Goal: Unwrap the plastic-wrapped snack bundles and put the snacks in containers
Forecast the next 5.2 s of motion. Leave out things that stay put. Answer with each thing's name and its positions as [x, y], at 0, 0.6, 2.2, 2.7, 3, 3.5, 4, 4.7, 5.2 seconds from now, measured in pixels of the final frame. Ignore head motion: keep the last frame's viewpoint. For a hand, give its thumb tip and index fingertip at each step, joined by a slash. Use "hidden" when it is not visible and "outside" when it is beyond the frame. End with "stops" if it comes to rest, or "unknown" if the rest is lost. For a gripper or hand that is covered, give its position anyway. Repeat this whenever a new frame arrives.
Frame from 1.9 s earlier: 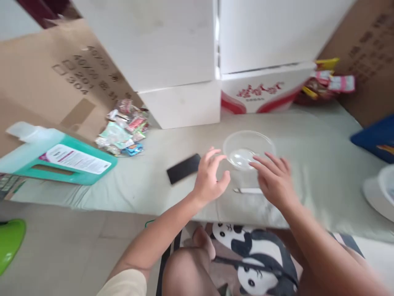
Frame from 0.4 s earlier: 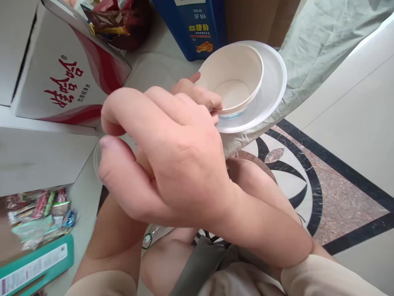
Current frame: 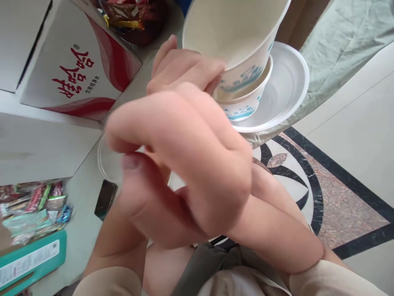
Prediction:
white paper cup with blue print: [237, 37] [154, 143] hidden hidden hidden [138, 135] stops
blue snack packets: [64, 214] [64, 214] [64, 214] [64, 214] [64, 214] [112, 197] [99, 214] [156, 186] [150, 178]
white utility knife: [167, 181] [167, 181] [167, 181] [167, 181] [167, 181] [167, 181] [167, 181] [159, 177] [146, 206]
yellow wrapped snack bundle: hidden hidden [41, 243] [54, 231] [59, 223] stops
left hand: [214, 78]/[225, 77] [127, 175]/[133, 176] [75, 243]/[75, 237] [71, 247]/[71, 242] [74, 244]/[75, 239] [87, 225]/[87, 221] [78, 246]/[70, 248] [94, 211]/[117, 201] [98, 211]/[114, 197]
right hand: [167, 147]/[157, 119] [164, 149]/[160, 128] [32, 245]/[33, 234] [77, 215]/[67, 210] [62, 225]/[46, 214] [113, 216]/[109, 213] [113, 214]/[108, 212] [158, 181]/[162, 176] [139, 211]/[149, 210]

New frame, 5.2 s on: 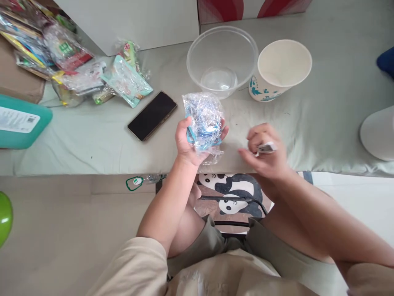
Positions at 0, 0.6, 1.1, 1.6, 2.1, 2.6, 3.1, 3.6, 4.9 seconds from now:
blue snack packets: [204, 125] [207, 127] [220, 132] [215, 129] [212, 125] [183, 112] [219, 129] [220, 138] [219, 142]
clear plastic wrap sheet: [204, 122] [205, 122] [227, 127] [225, 121] [221, 117] [184, 106] [226, 124] [226, 138] [242, 139]
white utility knife: [265, 149] [255, 122] [249, 116] [243, 119] [221, 129] [231, 133] [270, 109] stops
left hand: [193, 112]/[210, 113] [199, 123]/[202, 99] [236, 155]/[224, 112] [227, 125]/[214, 116] [219, 120]/[212, 115] [170, 101]/[167, 102] [224, 122]/[211, 108] [225, 121]/[218, 114] [208, 131]/[210, 117]
right hand: [238, 148]/[253, 155] [212, 133]/[233, 143] [226, 133]/[233, 125] [251, 120]/[241, 123] [229, 130]/[223, 142] [237, 138]/[233, 140] [231, 144]/[226, 142] [240, 146]/[235, 143] [261, 135]/[260, 124]

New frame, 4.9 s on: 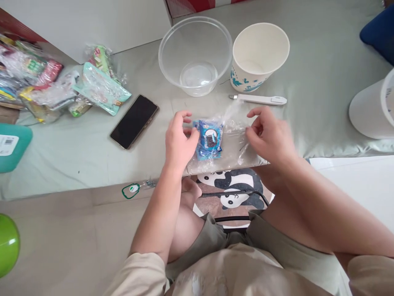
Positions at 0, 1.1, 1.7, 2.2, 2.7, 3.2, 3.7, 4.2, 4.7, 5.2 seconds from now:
blue snack packets: [209, 140] [214, 138] [219, 143] [222, 32] [200, 66] stops
clear plastic wrap sheet: [229, 136] [198, 137] [171, 136] [161, 142] [145, 163] [186, 151] [217, 148] [209, 134] [196, 137] [196, 130]
left hand: [194, 131]/[193, 116] [176, 128]/[173, 135] [137, 126]/[133, 139] [122, 141]/[125, 148] [92, 180]/[124, 173] [114, 142]/[145, 152] [191, 147]/[185, 131] [161, 111]/[160, 121] unknown
right hand: [249, 129]/[246, 118] [205, 137]/[220, 145] [223, 150]/[218, 142] [222, 44]/[220, 23] [197, 73]/[192, 26] [234, 97]/[238, 106] [248, 115]/[252, 121] [263, 104]/[273, 90] [236, 165]/[230, 154] [246, 148]/[244, 152]

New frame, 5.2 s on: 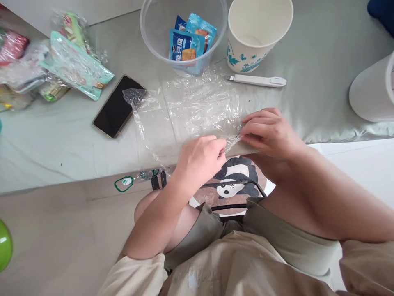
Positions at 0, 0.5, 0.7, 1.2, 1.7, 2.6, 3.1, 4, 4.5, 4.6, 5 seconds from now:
clear plastic wrap sheet: [188, 115] [204, 121] [204, 128] [212, 129] [213, 132] [228, 122] [219, 126] [244, 141] [246, 120] [241, 126] [243, 128]
left hand: [216, 151]/[215, 159] [205, 163]/[208, 172] [192, 162]/[197, 170] [165, 164]/[170, 160] [157, 129]/[155, 126] [169, 116]/[170, 115] [185, 156]/[197, 147] [222, 154]/[219, 156] [225, 141]/[215, 158] [220, 143]/[206, 156] [218, 141]/[204, 154]
right hand: [242, 134]/[240, 138] [262, 146]/[273, 148] [257, 139]/[263, 143] [259, 103]/[268, 101] [265, 108]/[269, 102] [273, 106]/[269, 94] [224, 156]/[223, 122] [256, 159]/[252, 160] [260, 127]/[267, 103] [264, 128]/[268, 104] [266, 138]/[258, 121]

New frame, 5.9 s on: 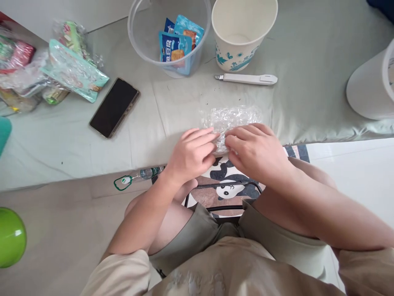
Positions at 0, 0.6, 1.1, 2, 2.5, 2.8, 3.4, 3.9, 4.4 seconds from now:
clear plastic wrap sheet: [229, 125] [200, 131] [199, 130] [202, 136] [214, 132] [204, 131] [200, 122] [199, 116] [206, 127]
left hand: [208, 152]/[219, 151] [179, 131]/[178, 127] [190, 126]/[188, 119] [193, 130]/[193, 124] [203, 132]/[210, 123] [201, 122]/[199, 127] [204, 123]/[198, 129] [203, 132]/[197, 133] [200, 120]/[193, 141]
right hand: [234, 145]/[228, 149] [219, 133]/[212, 116] [211, 140]/[201, 128] [205, 148]/[200, 133] [218, 117]/[219, 127] [202, 138]/[209, 135] [210, 141]/[218, 114] [201, 152]/[197, 139] [207, 128]/[220, 133]

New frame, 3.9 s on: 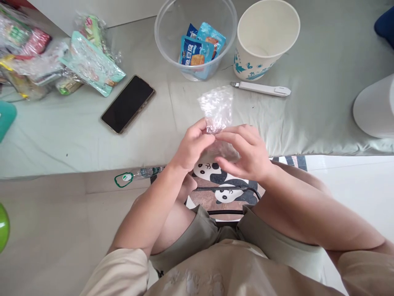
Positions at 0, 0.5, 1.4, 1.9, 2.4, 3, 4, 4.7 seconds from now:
clear plastic wrap sheet: [217, 119] [223, 130] [224, 130] [279, 10] hidden hidden hidden hidden
white utility knife: [262, 88] [262, 88] [262, 88] [262, 88] [262, 88] [262, 88] [254, 101] [237, 117]
mint green wrapped snack bundle: [93, 63] [93, 63] [93, 63] [93, 63] [93, 63] [84, 60] [202, 122] [222, 111]
left hand: [221, 135]/[213, 135] [219, 123]/[207, 143] [223, 141]/[214, 115] [208, 126]/[198, 110] [180, 123]/[176, 110] [109, 116]/[137, 137] [207, 128]/[196, 118] [223, 114]/[221, 114]
right hand: [216, 154]/[213, 141] [226, 131]/[236, 137] [223, 134]/[228, 134] [280, 37]/[277, 21] unknown

